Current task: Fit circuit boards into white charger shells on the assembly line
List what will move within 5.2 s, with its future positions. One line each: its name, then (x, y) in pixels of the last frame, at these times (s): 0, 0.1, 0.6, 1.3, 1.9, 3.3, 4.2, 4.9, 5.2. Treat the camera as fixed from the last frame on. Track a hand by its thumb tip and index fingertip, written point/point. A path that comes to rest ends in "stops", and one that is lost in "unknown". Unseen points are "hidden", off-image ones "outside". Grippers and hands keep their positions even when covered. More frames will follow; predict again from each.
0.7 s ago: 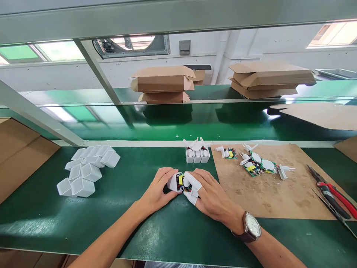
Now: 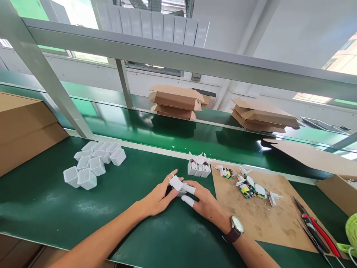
white charger shell: (180, 190) (179, 189) (182, 190) (181, 192) (181, 190) (186, 167) stops
white charger shell: (118, 156) (118, 156) (118, 156) (118, 156) (118, 156) (125, 156) (164, 180) (168, 183) (168, 185)
green circuit board with plug: (226, 173) (226, 173) (226, 173) (226, 173) (226, 173) (227, 171) (193, 209) (185, 213) (185, 209)
left hand: (177, 189)/(177, 170) (176, 186)/(176, 168) (180, 199)/(174, 166) (175, 186)/(179, 180) (183, 198)/(179, 177) (126, 158)/(123, 160) (171, 185)/(164, 188) (172, 192)/(168, 190) (172, 193)/(170, 188)
right hand: (184, 198)/(178, 186) (181, 199)/(176, 186) (187, 195)/(179, 190) (184, 195)/(183, 184) (187, 185)/(177, 186) (230, 168)/(233, 154) (204, 194)/(203, 192) (189, 218)/(180, 201) (189, 214)/(185, 194)

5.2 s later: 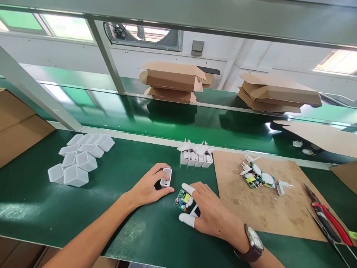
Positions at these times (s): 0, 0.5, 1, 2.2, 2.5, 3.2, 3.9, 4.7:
white charger shell: (166, 177) (167, 178) (165, 185) (172, 184) (172, 184) (173, 183) (174, 185) (174, 188)
green circuit board with plug: (185, 200) (185, 194) (191, 183) (180, 185) (180, 185) (181, 184) (182, 186) (176, 184)
left hand: (170, 186)/(167, 181) (167, 188)/(171, 166) (168, 198)/(171, 166) (170, 185)/(179, 172) (170, 185)/(179, 173) (170, 185)/(179, 173) (174, 187)/(180, 174) (168, 179)/(177, 166)
right hand: (187, 207)/(183, 188) (195, 201)/(185, 189) (198, 188)/(192, 175) (195, 197)/(186, 192) (194, 197)/(186, 190) (196, 194)/(188, 188) (192, 194)/(186, 188) (181, 191)/(178, 182)

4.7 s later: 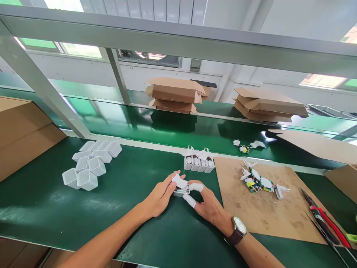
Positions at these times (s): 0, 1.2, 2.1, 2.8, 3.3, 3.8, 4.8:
white charger shell: (188, 163) (188, 163) (188, 163) (188, 163) (188, 163) (188, 163) (181, 137)
white charger shell: (180, 191) (187, 185) (180, 177) (182, 162) (178, 160) (179, 162) (176, 135)
row of white chargers: (199, 163) (199, 163) (199, 163) (199, 163) (199, 163) (199, 163) (187, 135)
green circuit board with plug: (244, 149) (244, 149) (244, 149) (244, 149) (210, 137) (246, 173) (238, 198)
green circuit board with plug: (257, 144) (257, 144) (257, 144) (223, 138) (214, 136) (242, 169) (241, 174)
left hand: (175, 182)/(182, 171) (172, 179)/(174, 178) (175, 180)/(171, 161) (180, 168)/(177, 152) (180, 167)/(177, 151) (180, 166)/(177, 152) (177, 138)/(170, 129)
right hand: (187, 194)/(184, 185) (187, 195)/(180, 187) (192, 188)/(185, 183) (211, 145)/(212, 142) (210, 140)/(212, 136) (240, 175)/(236, 165) unknown

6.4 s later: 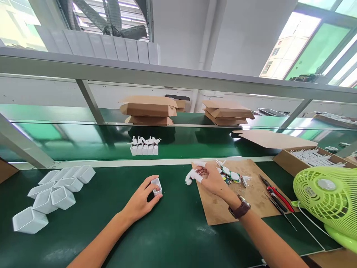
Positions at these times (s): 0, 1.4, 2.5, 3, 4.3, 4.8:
white charger shell: (156, 187) (157, 189) (160, 193) (161, 193) (166, 192) (166, 192)
green circuit board with plug: (196, 175) (175, 184) (170, 190) (171, 190) (167, 191) (168, 192)
left hand: (158, 192)/(158, 192) (159, 197)/(154, 174) (160, 196)/(166, 182) (162, 197)/(166, 182) (164, 200)/(160, 179) (161, 195)/(158, 190)
right hand: (194, 171)/(191, 165) (182, 188)/(177, 175) (179, 197)/(173, 183) (178, 197)/(174, 182) (172, 199)/(165, 197) (169, 198)/(166, 186)

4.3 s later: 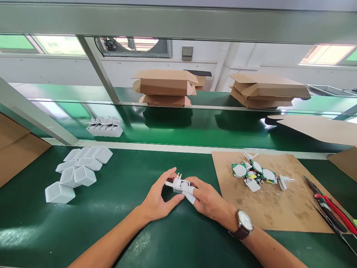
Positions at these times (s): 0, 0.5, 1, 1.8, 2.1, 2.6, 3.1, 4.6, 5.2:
white charger shell: (182, 187) (183, 186) (182, 187) (181, 187) (184, 165) (190, 163) stops
white charger shell: (103, 155) (103, 155) (103, 155) (103, 155) (103, 155) (103, 155) (142, 160) (172, 185) (176, 187)
green circuit board with plug: (239, 170) (239, 170) (239, 170) (239, 170) (239, 170) (239, 170) (239, 170) (196, 188) (187, 190)
left hand: (179, 194)/(175, 171) (176, 188)/(173, 182) (179, 192)/(170, 167) (182, 192)/(176, 170) (184, 171)/(178, 151) (154, 166)/(153, 150) (139, 163)/(136, 167) (173, 195)/(170, 168) (175, 194)/(177, 174)
right hand: (189, 193)/(181, 190) (186, 192)/(182, 180) (189, 193)/(181, 188) (185, 187)/(183, 181) (187, 200)/(181, 193) (193, 201)/(182, 201) (187, 201)/(183, 199) (206, 194)/(196, 184) (199, 201)/(189, 192)

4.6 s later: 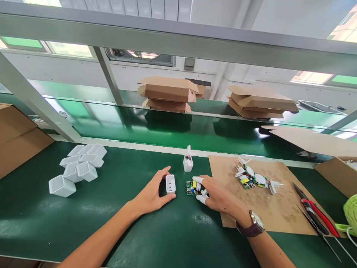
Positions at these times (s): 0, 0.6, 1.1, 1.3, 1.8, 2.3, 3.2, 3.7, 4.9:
white charger shell: (170, 184) (175, 186) (176, 188) (176, 187) (176, 188) (176, 189) (173, 185) (178, 186) (178, 191)
green circuit board with plug: (193, 188) (185, 187) (184, 188) (184, 188) (184, 188) (184, 190) (176, 183) (177, 185) hidden
left hand: (171, 193)/(170, 167) (174, 192)/(176, 172) (173, 192)/(178, 175) (174, 192)/(179, 174) (176, 194)/(179, 174) (176, 195)/(179, 175) (172, 189)/(173, 168) (174, 190)/(173, 175) (182, 199)/(179, 177)
right hand: (202, 193)/(193, 184) (196, 198)/(187, 189) (196, 198)/(185, 189) (197, 198)/(185, 188) (196, 197)/(186, 185) (196, 199)/(185, 188) (181, 191)/(172, 183) (185, 193)/(176, 185) (181, 185)/(174, 189)

